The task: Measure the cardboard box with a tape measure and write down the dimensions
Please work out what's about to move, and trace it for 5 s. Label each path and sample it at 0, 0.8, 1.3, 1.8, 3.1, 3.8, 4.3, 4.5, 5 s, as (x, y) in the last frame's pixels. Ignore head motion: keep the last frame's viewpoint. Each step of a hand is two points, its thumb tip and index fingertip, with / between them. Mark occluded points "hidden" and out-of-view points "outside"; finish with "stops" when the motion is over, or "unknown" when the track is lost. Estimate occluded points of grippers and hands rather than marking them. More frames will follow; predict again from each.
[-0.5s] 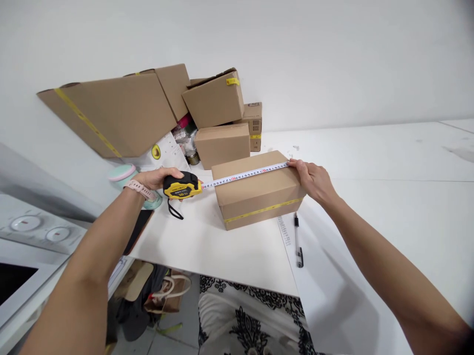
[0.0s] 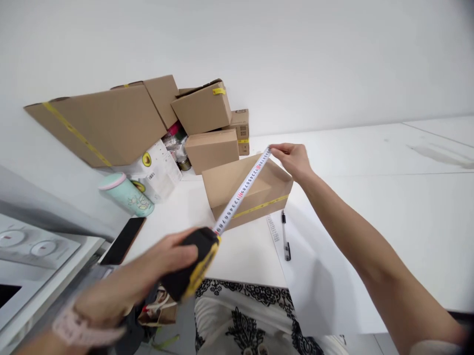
yellow and black tape measure: (191, 263) (319, 262) (322, 264) (322, 264) (267, 267) (178, 216) (221, 246) (249, 265) (265, 262)
sealed cardboard box with yellow tape: (247, 190) (247, 190) (247, 190) (247, 190) (247, 190) (241, 177) (233, 184) stops
left hand: (196, 239)/(209, 230) (337, 245)/(308, 232) (330, 241)/(309, 232) (331, 244)/(313, 237) (283, 284)/(255, 231) (170, 219)/(178, 194) unknown
right hand: (270, 150)/(267, 149) (242, 161)/(240, 162) (240, 161)/(240, 163) (240, 161)/(240, 163) (270, 124)/(264, 129) (284, 160)/(278, 153) (269, 163)/(269, 150) (261, 149)/(257, 145) (242, 143)/(241, 155)

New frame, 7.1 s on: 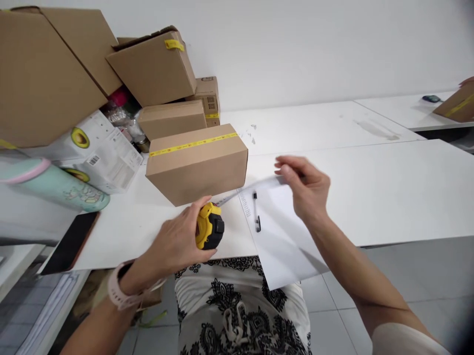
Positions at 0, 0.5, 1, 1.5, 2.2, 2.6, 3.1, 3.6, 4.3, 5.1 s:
yellow and black tape measure: (209, 226) (169, 142) (175, 148) (166, 149) stops
black and clear pen: (256, 211) (256, 211) (258, 208) (297, 188) (260, 210) (266, 209) (278, 205) (275, 206) stops
left hand: (216, 246)/(211, 198) (159, 134)/(174, 124) (188, 163)/(183, 128) (254, 255)/(261, 229) (255, 247)/(260, 232) (254, 246)/(261, 238) (252, 249)/(263, 235) (253, 247)/(261, 234) (253, 247)/(259, 235) (253, 246)/(257, 232)
right hand: (282, 167)/(276, 159) (259, 186)/(262, 191) (258, 210)/(253, 209) (293, 186)/(294, 192) (244, 208)/(248, 209) (249, 209)/(254, 208) (249, 209)/(259, 213) (248, 210)/(258, 214) stops

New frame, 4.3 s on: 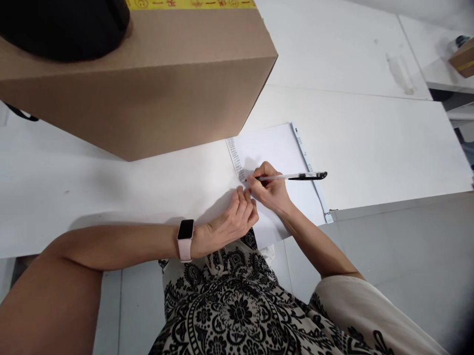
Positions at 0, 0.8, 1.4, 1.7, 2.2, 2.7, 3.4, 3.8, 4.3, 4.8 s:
black and clear pen: (286, 177) (286, 177) (287, 176) (288, 176) (288, 176) (289, 176) (290, 174) (291, 175) (291, 174) (299, 175)
right hand: (247, 177)/(257, 182) (248, 177)/(258, 182) (249, 179)/(260, 182) (250, 178)/(260, 181) (250, 177)/(261, 181) (251, 176)/(261, 181) (252, 177)/(262, 180) (253, 176)/(263, 179) (253, 176)/(263, 179) (260, 168)/(265, 172)

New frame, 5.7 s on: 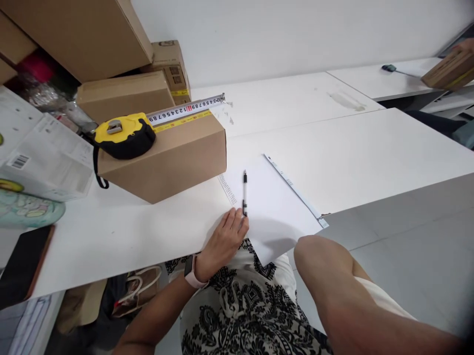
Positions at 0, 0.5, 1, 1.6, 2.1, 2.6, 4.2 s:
yellow and black tape measure: (124, 136) (124, 136) (124, 136) (130, 140) (132, 209) (67, 177) (99, 177)
sealed cardboard box with yellow tape: (164, 157) (164, 157) (164, 157) (164, 157) (170, 157) (182, 175) (181, 190)
left hand: (239, 231)/(247, 219) (237, 233)/(247, 219) (197, 209)/(178, 187) (143, 151)/(108, 116) (143, 221)/(95, 194) (35, 175)/(34, 162) (75, 166)/(90, 167)

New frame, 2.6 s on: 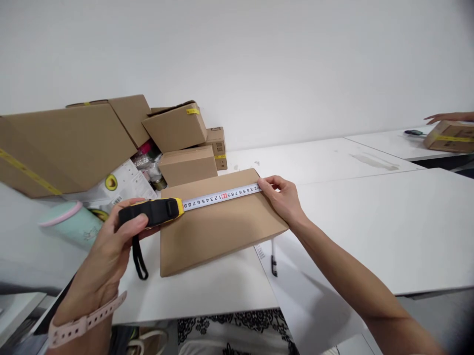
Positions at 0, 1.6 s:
yellow and black tape measure: (150, 214) (162, 215)
sealed cardboard box with yellow tape: (221, 221) (218, 234)
left hand: (149, 213)/(143, 203) (160, 208)/(162, 208)
right hand: (258, 181)/(259, 189) (250, 193)/(247, 192)

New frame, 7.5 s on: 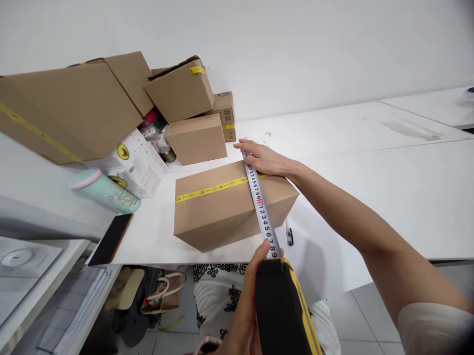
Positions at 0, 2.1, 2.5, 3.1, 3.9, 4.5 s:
yellow and black tape measure: (285, 308) (377, 323) (380, 326) (304, 331) (296, 316) hidden
right hand: (245, 161)/(230, 147) (243, 157)/(238, 164) (242, 158)/(239, 164) (328, 131)/(333, 128) (304, 232)/(300, 230) (292, 217)/(291, 210)

